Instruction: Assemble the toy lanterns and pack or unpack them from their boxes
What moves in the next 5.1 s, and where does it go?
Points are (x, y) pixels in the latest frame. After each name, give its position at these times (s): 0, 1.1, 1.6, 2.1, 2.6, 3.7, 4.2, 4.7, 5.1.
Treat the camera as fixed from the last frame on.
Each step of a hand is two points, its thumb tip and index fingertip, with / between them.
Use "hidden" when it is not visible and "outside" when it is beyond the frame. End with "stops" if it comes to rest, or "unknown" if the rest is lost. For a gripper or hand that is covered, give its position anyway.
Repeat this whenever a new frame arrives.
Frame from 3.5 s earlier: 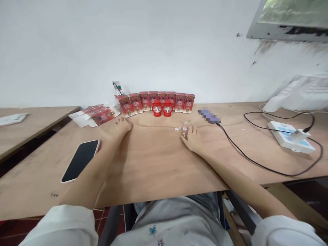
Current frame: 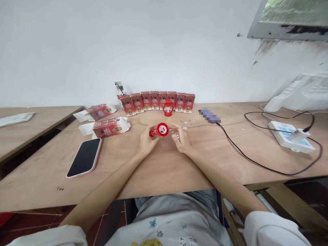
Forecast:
red toy lantern: (159, 131) (162, 138) (163, 137) (164, 138) (160, 140) stops
left hand: (162, 137)/(157, 127) (162, 141)/(164, 132) (164, 142)/(160, 133) (162, 142)/(164, 132) (165, 144)/(157, 126) (163, 145)/(163, 128) stops
right hand: (170, 135)/(171, 126) (173, 133)/(169, 133) (169, 137)/(166, 137) (170, 136)/(167, 138) (168, 137)/(165, 135) (171, 134)/(171, 131) (167, 138)/(166, 136) (182, 138)/(177, 131) (181, 136)/(176, 133)

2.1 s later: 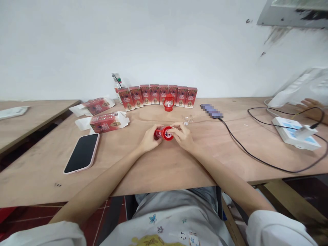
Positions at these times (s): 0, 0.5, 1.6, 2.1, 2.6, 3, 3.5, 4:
left hand: (162, 138)/(164, 128) (165, 140)/(157, 121) (163, 141)/(163, 124) (164, 141)/(164, 126) (162, 139)/(161, 124) (162, 140)/(162, 125) (163, 140)/(163, 125) (164, 141)/(164, 126)
right hand: (171, 132)/(167, 134) (168, 132)/(165, 130) (172, 130)/(171, 126) (168, 134)/(167, 131) (183, 134)/(178, 127) (182, 132)/(177, 128) (171, 131)/(169, 128) (168, 135)/(165, 134)

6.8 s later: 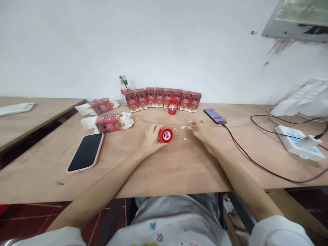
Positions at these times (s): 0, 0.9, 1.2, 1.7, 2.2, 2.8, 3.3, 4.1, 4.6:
red toy lantern: (165, 135) (160, 126) (166, 130) (167, 130) (168, 131) (169, 132) (169, 132) (171, 134) (170, 135)
small white battery cover: hidden (167, 133) (171, 130) (172, 130) (172, 131) (173, 132) (172, 131) (174, 134) (173, 135)
left hand: (167, 140)/(163, 128) (163, 132)/(159, 123) (165, 136)/(164, 126) (166, 135)/(165, 126) (166, 136)/(166, 126) (167, 138)/(169, 125) (168, 138)/(169, 125) (169, 141)/(170, 127) (168, 139)/(170, 128)
right hand: (192, 126)/(190, 122) (169, 137)/(168, 131) (172, 134)/(175, 123) (172, 134)/(177, 126) (171, 135)/(176, 127) (172, 136)/(176, 131) (172, 135)/(175, 132) (171, 137)/(174, 129) (171, 138)/(173, 129)

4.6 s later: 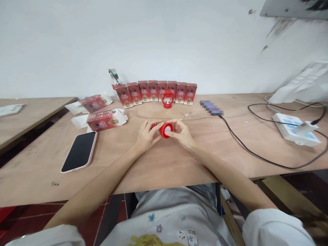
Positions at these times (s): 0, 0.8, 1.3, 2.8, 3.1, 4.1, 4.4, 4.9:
red toy lantern: (165, 130) (165, 130) (166, 130) (167, 130) (167, 131) (163, 127) (158, 126) (157, 126)
small white battery cover: (168, 130) (168, 130) (168, 130) (171, 131) (170, 131) (165, 126) (159, 125) (159, 126)
left hand: (164, 134)/(165, 123) (163, 134)/(164, 123) (163, 134)/(164, 124) (164, 135)/(166, 125) (164, 135)/(166, 125) (162, 131)/(161, 121) (162, 131)/(155, 121) (160, 129)/(156, 119)
right hand: (165, 133)/(168, 124) (165, 133)/(168, 124) (166, 133)/(168, 124) (183, 119)/(181, 116) (184, 118)/(182, 114) (175, 117)/(175, 115) (166, 122)/(167, 123) (162, 127)/(160, 127)

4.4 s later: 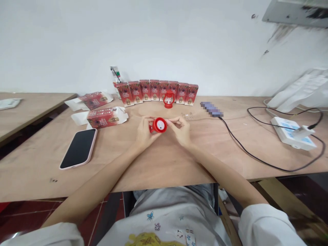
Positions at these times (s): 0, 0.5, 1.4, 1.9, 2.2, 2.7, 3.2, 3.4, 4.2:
right hand: (167, 122)/(168, 122) (163, 127)/(162, 126) (163, 129)/(162, 131) (163, 130)/(163, 132) (163, 130)/(164, 131) (163, 131)/(164, 132) (163, 131)/(163, 133) (163, 130)/(163, 132) (161, 130)/(163, 125)

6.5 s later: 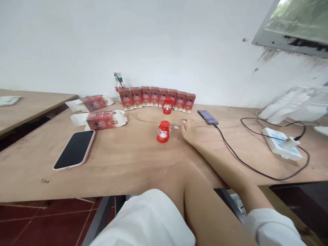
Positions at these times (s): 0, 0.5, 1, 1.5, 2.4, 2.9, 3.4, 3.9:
right hand: (183, 123)/(181, 121) (189, 126)/(187, 125) (191, 120)/(190, 123) (191, 120)/(191, 124) (187, 122)/(187, 126) stops

